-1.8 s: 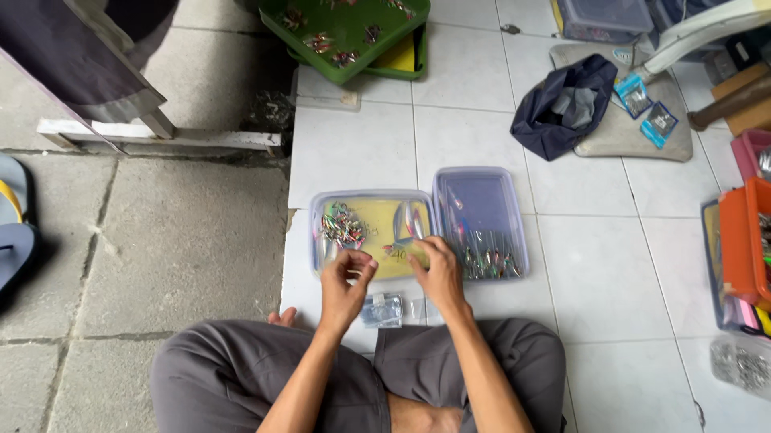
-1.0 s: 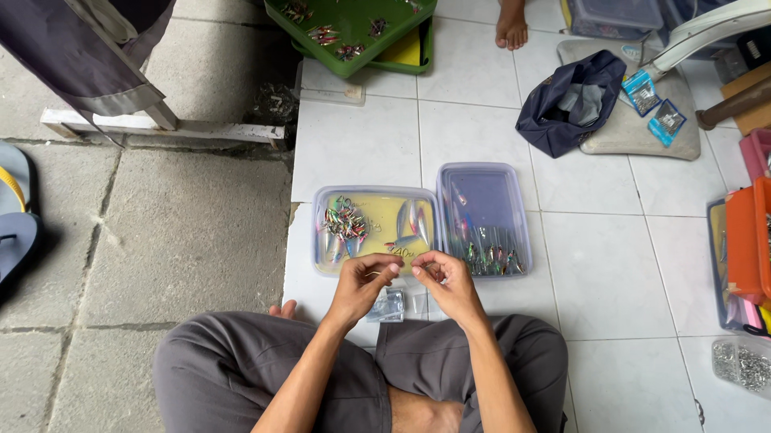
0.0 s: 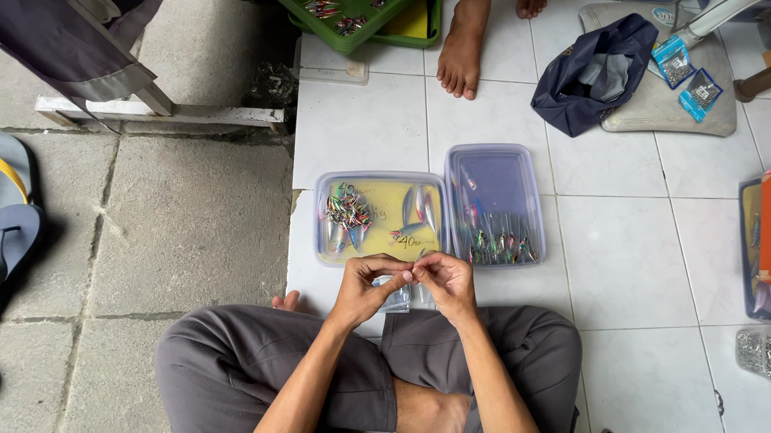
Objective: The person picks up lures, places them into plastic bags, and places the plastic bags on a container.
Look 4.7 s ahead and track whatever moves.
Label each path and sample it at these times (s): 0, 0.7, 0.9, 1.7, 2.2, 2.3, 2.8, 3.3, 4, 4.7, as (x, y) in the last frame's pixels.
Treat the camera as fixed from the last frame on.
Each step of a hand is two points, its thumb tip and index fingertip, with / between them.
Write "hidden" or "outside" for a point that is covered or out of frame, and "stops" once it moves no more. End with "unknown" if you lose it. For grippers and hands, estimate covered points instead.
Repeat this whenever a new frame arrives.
small clear plastic bag: (410, 271) (399, 262) (400, 262) (403, 261) (387, 276) (380, 276) (378, 275) (377, 279) (375, 280) (355, 274)
left hand: (413, 276)/(415, 265) (407, 267)/(405, 262) (410, 269)/(405, 262) (404, 273)/(400, 276) (380, 251)/(384, 239) (364, 246)/(374, 242) (357, 247)/(373, 257) (358, 243)/(371, 261) (357, 244)/(373, 257) (318, 239)/(338, 246)
right hand: (414, 266)/(415, 266) (407, 266)/(403, 260) (410, 265)/(404, 260) (408, 274)/(407, 258) (395, 276)/(393, 274) (381, 280)/(386, 279) (377, 282)/(395, 284) (374, 287)/(391, 271) (371, 283)/(377, 264) (402, 240)/(393, 230)

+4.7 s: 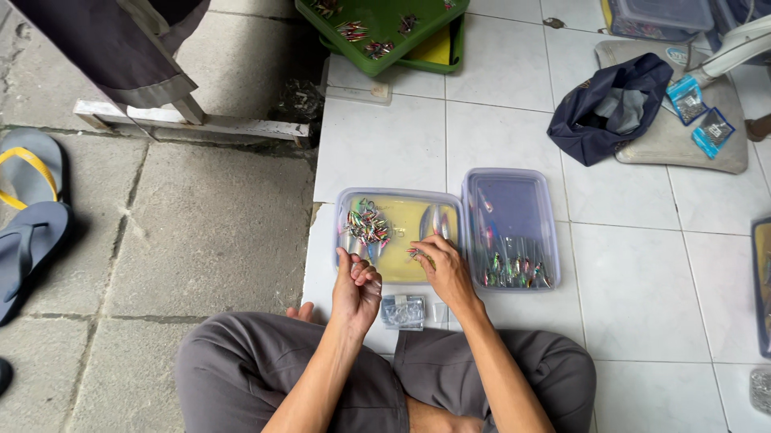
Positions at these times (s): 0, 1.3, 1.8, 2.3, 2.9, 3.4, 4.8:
small clear plastic bag: (371, 286) (363, 286) (364, 284) (367, 281) (366, 281) (355, 277) (430, 258)
small red and silver fishing lure: (414, 253) (369, 290) (366, 285) (366, 281) (366, 276) (353, 276) (428, 260)
left hand: (337, 250)/(356, 258) (332, 252)/(352, 259) (330, 251)/(352, 259) (330, 249)/(351, 259) (324, 252)/(359, 257) (320, 249)/(351, 258) (372, 246)/(382, 238)
right hand: (418, 256)/(410, 245) (380, 297)/(381, 290) (377, 293)/(375, 286) (374, 290)/(376, 286) (380, 288)/(392, 275) (366, 319)/(358, 280) (441, 263)/(444, 257)

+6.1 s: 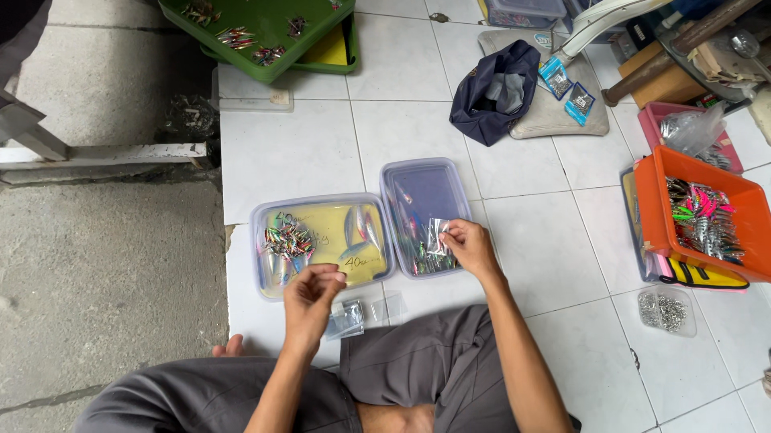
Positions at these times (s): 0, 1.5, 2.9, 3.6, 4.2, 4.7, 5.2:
left hand: (344, 279)/(337, 270) (346, 284)/(351, 284) (345, 286)/(342, 276) (354, 292)/(350, 283) (357, 298)/(352, 280) (358, 299)/(353, 282) (353, 294)/(356, 283)
right hand: (440, 235)/(443, 230) (365, 281)/(358, 271) (351, 282)/(344, 273) (353, 284)/(351, 280) (356, 285)/(354, 282) (356, 287)/(356, 284) (355, 290)/(356, 291)

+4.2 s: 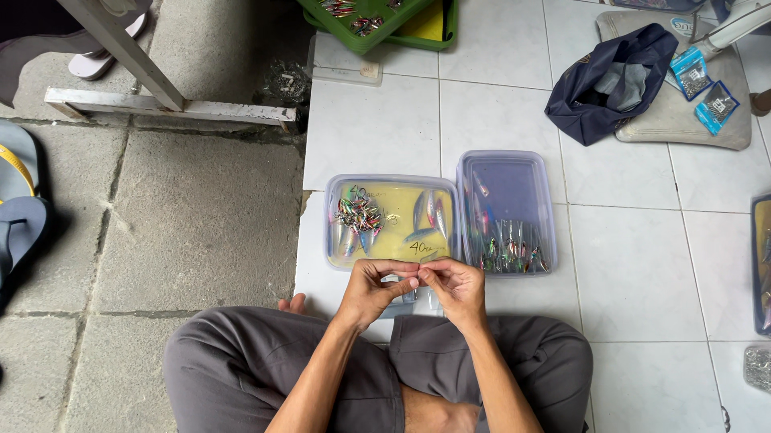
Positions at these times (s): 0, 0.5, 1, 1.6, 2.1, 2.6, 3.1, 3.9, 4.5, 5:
small clear plastic bag: (420, 289) (422, 287) (416, 284) (424, 267) (411, 272) (399, 271) (376, 280) (387, 281) (360, 275) (368, 280)
left hand: (423, 283)/(419, 264) (423, 284)/(419, 266) (418, 278)/(423, 268) (417, 272)/(424, 272) (413, 262)/(380, 226) (407, 262)/(393, 255) (345, 242)/(369, 239) (367, 245)/(384, 263) (325, 241)/(343, 256) (354, 242)/(356, 263)
right hand: (422, 269)/(421, 266) (422, 272)/(422, 269) (420, 274)/(421, 276) (424, 268)/(428, 258) (412, 275)/(416, 270) (411, 270)/(415, 259) (386, 286)/(401, 275) (384, 284)/(406, 262) (373, 296)/(362, 286) (360, 311)/(356, 267)

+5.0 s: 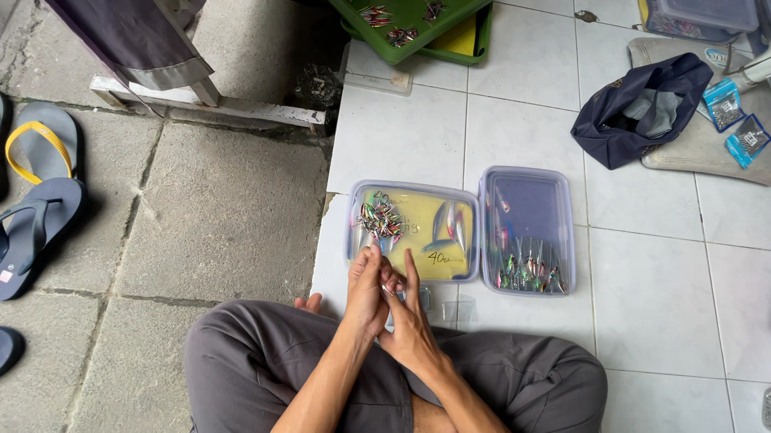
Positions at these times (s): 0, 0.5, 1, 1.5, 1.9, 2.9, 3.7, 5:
small clear plastic bag: (387, 286) (378, 283) (363, 275) (366, 276) (367, 276) (366, 275) (368, 279) (365, 273)
small slender metallic fishing lure: hidden hidden (394, 237) (400, 247) (402, 253) (404, 258) (368, 280) (364, 274)
left hand: (376, 248)/(377, 269) (357, 245)/(364, 236) (338, 238)/(350, 237) (341, 238)/(352, 238) (342, 238)/(353, 238) (339, 237)/(352, 238) (338, 238)/(353, 242) (344, 241)/(356, 241)
right hand: (376, 317)/(376, 272) (375, 319)/(369, 277) (400, 261)/(397, 237) (406, 258)/(402, 249) (406, 260)/(414, 253) (408, 262)/(410, 256) (382, 284)/(377, 282) (379, 277)/(379, 278)

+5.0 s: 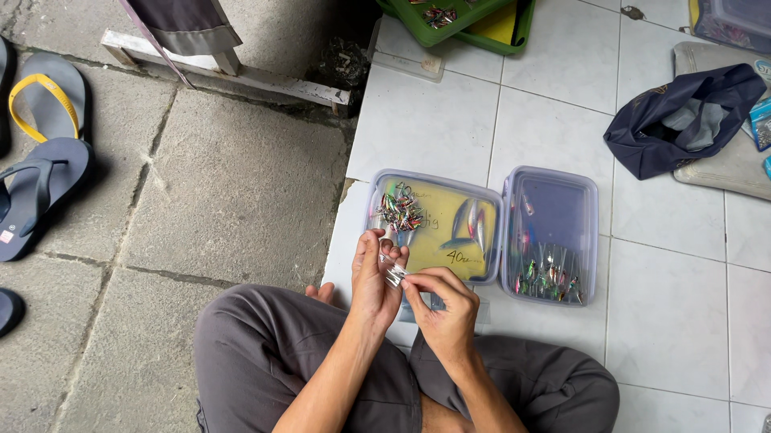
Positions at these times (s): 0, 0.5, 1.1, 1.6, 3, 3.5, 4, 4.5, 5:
small clear plastic bag: (393, 272) (390, 271) (405, 275) (450, 258) (542, 190) stops
small slender metallic fishing lure: (395, 274) (392, 272) (402, 269) (450, 258) (543, 194) stops
small clear plastic bag: hidden hidden hidden hidden (481, 307) (462, 301) (453, 262) (453, 269) (450, 263)
left hand: (368, 233)/(380, 235) (362, 233)/(376, 230) (382, 243)/(406, 220) (442, 262)/(429, 237) (372, 229)/(380, 228) (394, 233)/(400, 236) (433, 254)/(435, 251) (445, 270)/(448, 271) (451, 272)/(451, 262)
right hand: (407, 278)/(407, 279) (401, 285)/(404, 277) (430, 282)/(430, 277) (449, 263)/(457, 256) (481, 239)/(479, 239) (449, 301)/(450, 297) (468, 262)/(482, 252) (447, 271)/(449, 263) (454, 271)/(452, 257)

